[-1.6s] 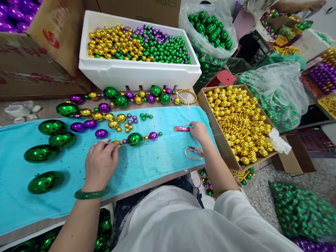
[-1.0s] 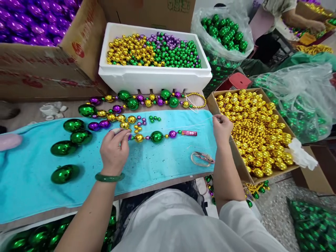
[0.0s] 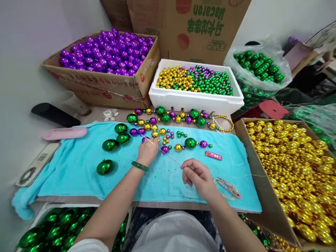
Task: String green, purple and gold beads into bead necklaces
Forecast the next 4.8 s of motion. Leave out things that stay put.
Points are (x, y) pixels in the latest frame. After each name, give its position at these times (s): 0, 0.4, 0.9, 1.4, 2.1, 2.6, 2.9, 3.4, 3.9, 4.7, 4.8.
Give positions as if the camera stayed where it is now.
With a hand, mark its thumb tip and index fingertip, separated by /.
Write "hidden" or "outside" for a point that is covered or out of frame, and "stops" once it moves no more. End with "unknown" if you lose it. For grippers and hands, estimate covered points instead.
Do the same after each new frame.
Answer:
long beading needle with thread: (167, 154) (180, 156) (181, 165) (175, 162) (171, 160) (177, 144) (174, 149) (169, 166) (172, 166) (175, 166) (175, 166)
small gold bead: hidden (156, 138) (148, 141) (145, 141) (162, 153) (187, 158) (183, 160) (180, 172) (186, 171) (183, 168) (183, 168)
large green bead: (105, 167) (105, 167) (105, 167) (105, 167) (105, 167) (105, 167) (112, 165) (135, 157) (136, 158) (154, 166) (154, 166)
left hand: (158, 143)/(159, 141) (157, 140)/(159, 136) (147, 143)/(150, 136) (143, 144)/(146, 136) (161, 155)/(161, 151) (109, 159)/(101, 156) (123, 164)/(111, 158) (144, 165)/(136, 148) (146, 168)/(137, 148) (166, 179)/(156, 154) (167, 180)/(158, 154)
right hand: (185, 166)/(184, 169) (189, 164)/(188, 168) (186, 169)/(184, 172) (184, 169)/(183, 172) (177, 167)/(177, 170) (188, 162)/(189, 162) (184, 164)/(186, 165) (185, 174)/(185, 178) (190, 174)/(189, 177) (184, 170)/(186, 171) (184, 169)/(185, 170)

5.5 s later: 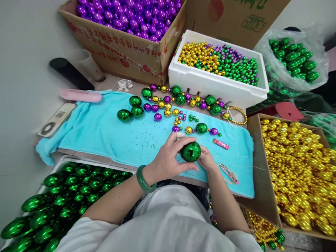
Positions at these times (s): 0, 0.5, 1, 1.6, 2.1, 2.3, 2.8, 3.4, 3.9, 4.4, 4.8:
long beading needle with thread: hidden hidden (171, 133) (170, 129) (209, 109) (213, 110) (199, 121) (189, 132) (184, 128) (194, 126) (191, 128)
large green bead: (191, 151) (188, 145) (183, 144) (183, 145) (192, 153) stops
small purple bead: hidden hidden hidden hidden hidden hidden (188, 113) (171, 111) (174, 120) (201, 139) (200, 138)
left hand: (199, 170)/(196, 139) (192, 153)/(193, 135) (180, 138)/(184, 139) (176, 131)/(179, 133) (175, 120)/(176, 120) (183, 119)/(184, 119) (188, 114)/(191, 113) (171, 111)/(170, 106) (179, 125)/(178, 112) (165, 115)/(164, 110) (172, 114)/(170, 108)
right hand: (193, 151)/(191, 151) (192, 150)/(190, 147) (193, 148)/(190, 143) (190, 146)/(188, 148) (213, 141)/(209, 140) (215, 140)/(211, 137) (213, 144)/(209, 144) (201, 148)/(197, 150) (198, 146)/(196, 147) (204, 143)/(202, 144) (202, 142)/(200, 144)

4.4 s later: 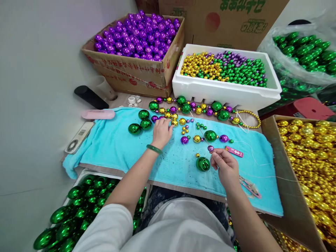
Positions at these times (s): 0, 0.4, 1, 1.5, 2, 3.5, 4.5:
long beading needle with thread: (202, 136) (199, 138) (186, 143) (187, 139) (192, 142) (204, 135) (212, 130)
small purple bead: (211, 148) (209, 148) (200, 153) (202, 152) (204, 153) (215, 150) (223, 148)
medium gold bead: (174, 123) (175, 120) (167, 122) (168, 124) (177, 130) (210, 144) (219, 142)
left hand: (172, 126)/(171, 121) (178, 124)/(177, 118) (164, 120)/(167, 120) (167, 124)/(164, 120) (178, 135)/(176, 124) (184, 130)/(186, 128) (202, 129)/(201, 128)
right hand: (213, 153)/(211, 154) (211, 152)/(210, 154) (203, 156)/(202, 159) (205, 156)/(204, 160) (207, 156)/(205, 158) (217, 153)/(215, 154) (225, 152)/(223, 153)

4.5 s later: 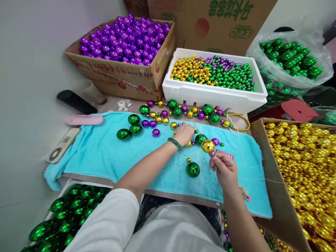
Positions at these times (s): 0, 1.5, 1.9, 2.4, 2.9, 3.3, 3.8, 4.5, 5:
long beading needle with thread: (201, 135) (185, 135) (189, 132) (200, 134) (197, 134) (175, 142) (175, 142) (180, 146) (190, 146)
small purple bead: (212, 153) (196, 154) (199, 152) (208, 150) (207, 151) (193, 158) (194, 158) (196, 159) (200, 159)
medium gold bead: (208, 146) (192, 147) (195, 144) (204, 142) (203, 143) (186, 151) (186, 152) (190, 154) (195, 153)
small green bead: hidden (187, 138) (192, 138) (201, 135) (199, 137) (180, 146) (180, 146) (184, 150) (192, 149)
medium purple bead: (156, 132) (156, 132) (156, 132) (156, 132) (153, 134) (153, 128) (153, 130) (157, 140) (175, 145)
left hand: (192, 133)/(192, 132) (189, 142)/(182, 122) (190, 145)/(187, 128) (167, 133)/(168, 132) (158, 136)/(157, 130) (152, 121)/(157, 121) (157, 125)/(158, 121) (169, 142)/(168, 127) (183, 156)/(184, 135)
right hand: (214, 157)/(212, 157) (196, 157)/(198, 159) (200, 156)/(200, 158) (210, 155)/(210, 155) (209, 155)/(210, 156) (196, 161)/(196, 164) (196, 161)/(197, 164) (197, 161)/(198, 163) (200, 159)/(200, 161)

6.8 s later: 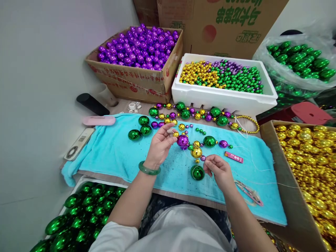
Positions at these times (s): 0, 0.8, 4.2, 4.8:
long beading needle with thread: (186, 145) (163, 128) hidden (188, 162)
small purple bead: (203, 158) hidden (169, 136) (169, 136)
medium gold bead: (196, 153) (168, 148) (165, 140) (165, 138)
small green bead: (191, 148) hidden hidden (162, 145)
medium purple bead: (183, 141) (165, 141) (164, 153) (161, 151)
small gold bead: (176, 134) (165, 136) (170, 156) (170, 156)
left hand: (177, 138)/(173, 125) (161, 121)/(163, 125) (160, 154)/(167, 148) (135, 135)/(136, 128)
right hand: (205, 161)/(206, 162) (172, 152)/(171, 145) unknown

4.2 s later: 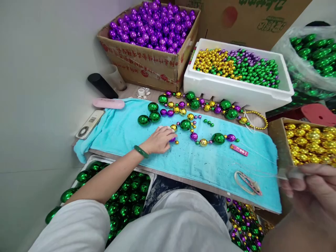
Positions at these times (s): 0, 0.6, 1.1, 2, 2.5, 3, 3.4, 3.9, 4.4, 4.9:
long beading needle with thread: hidden (200, 148) (178, 144) (173, 142) (177, 145) (177, 144) (173, 152) (191, 145) (208, 139) (237, 134)
large green bead: (143, 120) (147, 121) (150, 119) (148, 118) (156, 123) (157, 127) (158, 144) (195, 158) (220, 154) (240, 150)
left hand: (169, 140)/(175, 135) (147, 119)/(147, 113) (144, 114)/(152, 114) (141, 112)/(150, 112) (158, 128)/(156, 114) (157, 131)/(157, 117) (160, 157)/(155, 131) (200, 169)/(193, 149) (232, 172)/(226, 145) (197, 122)/(199, 126)

